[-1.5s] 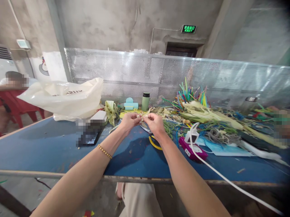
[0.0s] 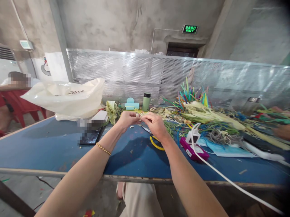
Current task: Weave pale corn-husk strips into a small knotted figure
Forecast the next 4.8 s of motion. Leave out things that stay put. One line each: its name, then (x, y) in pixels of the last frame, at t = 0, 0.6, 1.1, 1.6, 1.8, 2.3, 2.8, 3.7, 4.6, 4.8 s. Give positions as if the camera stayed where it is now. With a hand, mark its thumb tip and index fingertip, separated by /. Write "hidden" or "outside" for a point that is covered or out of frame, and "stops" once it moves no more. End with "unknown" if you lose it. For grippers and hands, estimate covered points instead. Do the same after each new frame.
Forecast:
pale corn-husk knotted figure: (140, 116) (141, 119) (141, 121) (141, 121) (141, 121) (141, 121) (141, 122) (141, 121) (143, 116) (142, 117)
left hand: (144, 119)/(141, 118) (147, 122)/(146, 119) (146, 124)/(145, 120) (145, 124)/(147, 120) (146, 125)/(148, 122) (146, 122)/(146, 119) (146, 123)/(147, 121) (145, 123)/(147, 121) (147, 119)/(146, 119) (147, 120)/(145, 120)
right hand: (142, 118)/(140, 121) (143, 119)/(144, 120) (142, 122)/(143, 122) (142, 121)/(144, 125) (142, 121)/(144, 125) (142, 119)/(144, 123) (142, 120)/(143, 124) (142, 120)/(142, 123) (144, 116)/(145, 118) (144, 117)/(144, 119)

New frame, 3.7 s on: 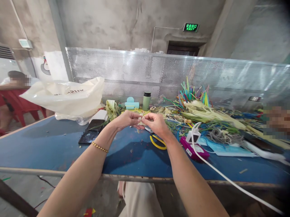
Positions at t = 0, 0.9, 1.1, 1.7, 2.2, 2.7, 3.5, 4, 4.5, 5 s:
left hand: (145, 122)/(147, 120) (147, 119)/(146, 118) (147, 119)/(145, 120) (140, 119)/(140, 118) (140, 120)/(140, 119) (139, 119)/(138, 119) (143, 118)/(142, 119) (145, 117)/(143, 119) (142, 120)/(144, 122) (144, 120)/(144, 121)
right hand: (142, 119)/(142, 122) (144, 116)/(145, 118) (144, 116)/(144, 118) (145, 118)/(142, 115) (141, 122)/(140, 120) (142, 121)/(141, 123) (142, 115)/(144, 116) (143, 116)/(145, 118) stops

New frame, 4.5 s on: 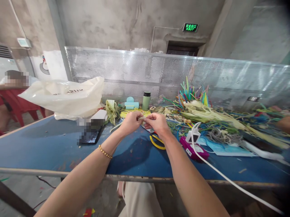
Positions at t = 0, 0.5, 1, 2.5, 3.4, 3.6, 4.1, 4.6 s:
left hand: (142, 120)/(144, 123) (144, 120)/(144, 121) (142, 118)/(142, 119) (145, 126)/(140, 127) (145, 119)/(140, 124) (144, 119)/(140, 123) (144, 120)/(140, 124) (143, 116)/(140, 120)

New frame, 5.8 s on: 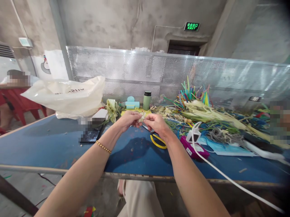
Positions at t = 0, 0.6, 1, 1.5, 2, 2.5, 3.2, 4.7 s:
left hand: (143, 117)/(142, 121) (144, 113)/(142, 119) (144, 114)/(142, 120) (141, 112)/(143, 116) (147, 115)/(145, 120) (149, 119)/(146, 124) (151, 123)/(147, 129) (143, 116)/(144, 115)
right hand: (143, 121)/(145, 123) (145, 116)/(147, 118) (144, 120)/(144, 124) (144, 121)/(146, 124) (145, 114)/(148, 118) (145, 113)/(145, 115) (145, 115)/(146, 118) (145, 116)/(146, 119)

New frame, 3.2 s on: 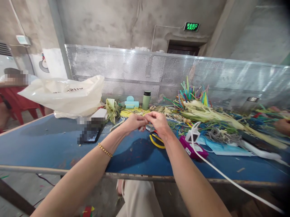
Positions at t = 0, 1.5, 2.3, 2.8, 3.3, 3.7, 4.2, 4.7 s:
left hand: (150, 123)/(146, 128) (142, 116)/(144, 114) (149, 118)/(147, 124) (148, 122)/(144, 126) (145, 111)/(143, 121) (145, 120)/(144, 122) (146, 123)/(144, 123) (146, 120)/(143, 122)

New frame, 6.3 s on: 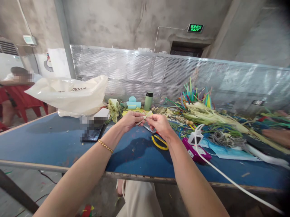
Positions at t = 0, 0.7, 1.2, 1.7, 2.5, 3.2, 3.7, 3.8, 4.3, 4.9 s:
left hand: (148, 119)/(147, 119) (145, 116)/(145, 117) (151, 119)/(147, 123) (150, 123)/(148, 125) (149, 117)/(146, 117) (152, 119)/(148, 121) (151, 118)/(145, 123) (151, 118)/(145, 123) (152, 121)/(146, 125) (148, 123)/(148, 123)
right hand: (145, 118)/(148, 122) (146, 119)/(147, 122) (147, 115)/(149, 120) (149, 115)/(151, 120) (148, 114)/(149, 117) (149, 113)/(149, 116) (147, 116)/(149, 121) (147, 116)/(149, 120) (149, 115)/(150, 121) (146, 117)/(148, 120)

